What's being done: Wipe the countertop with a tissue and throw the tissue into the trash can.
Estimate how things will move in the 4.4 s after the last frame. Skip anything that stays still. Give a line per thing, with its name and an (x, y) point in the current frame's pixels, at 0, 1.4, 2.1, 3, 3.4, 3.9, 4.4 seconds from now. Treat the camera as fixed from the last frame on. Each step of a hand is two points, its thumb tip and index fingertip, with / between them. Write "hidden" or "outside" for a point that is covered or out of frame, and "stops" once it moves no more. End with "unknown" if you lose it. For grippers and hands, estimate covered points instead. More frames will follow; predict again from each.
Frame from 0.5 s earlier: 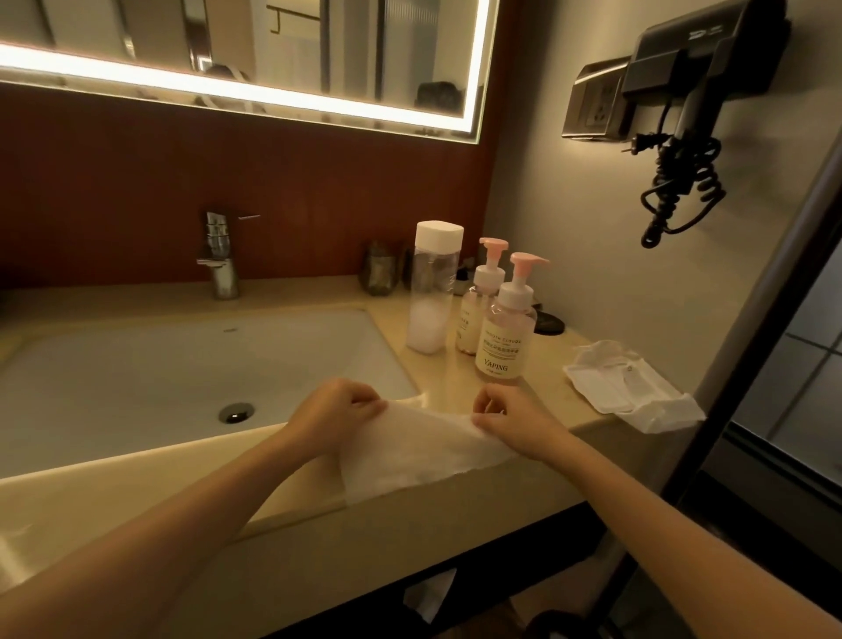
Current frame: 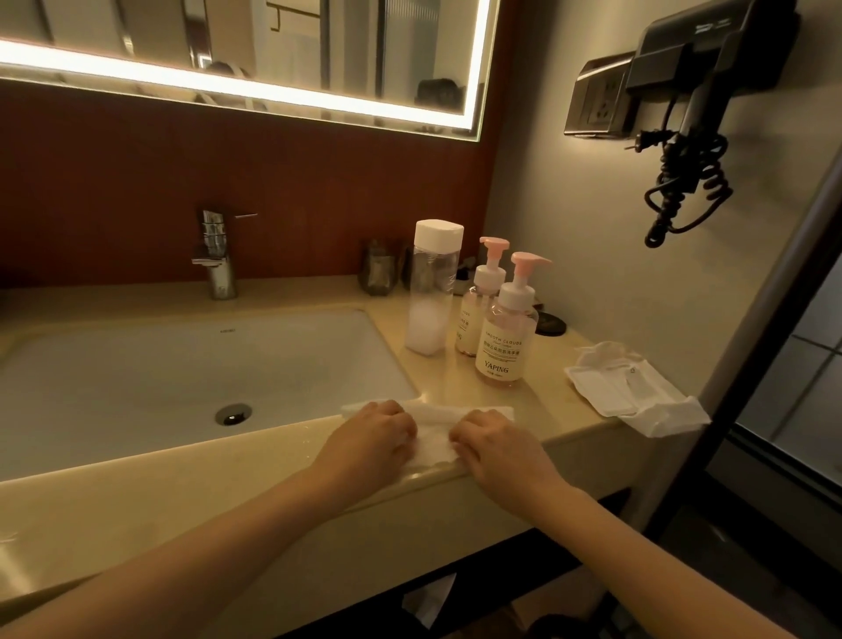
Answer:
white tissue: (432, 432) (430, 329) (445, 415) outside outside outside outside
clear bottle with white cap: (432, 287) (449, 267) stops
pink pump bottle: (480, 303) (482, 284) stops
pink pump bottle: (508, 327) (530, 325) (521, 320) stops
left hand: (416, 431)/(421, 424) (415, 328)/(418, 316) (419, 420)/(427, 392) outside outside outside outside
right hand: (450, 431)/(447, 430) (434, 340)/(449, 329) (450, 431)/(452, 404) outside outside outside outside

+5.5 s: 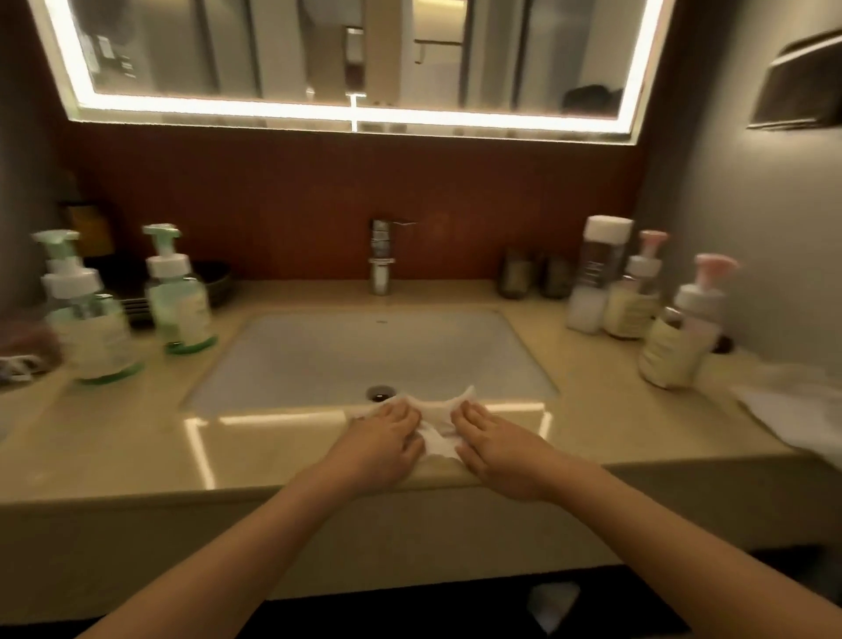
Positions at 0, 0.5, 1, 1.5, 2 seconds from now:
white tissue: (437, 422) (665, 425) (704, 451) outside outside
left hand: (423, 429)/(422, 399) (649, 433)/(637, 405) (652, 446)/(650, 452) (752, 620)/(768, 638) outside
right hand: (454, 439)/(453, 399) (693, 438)/(686, 409) (761, 465)/(755, 471) outside outside

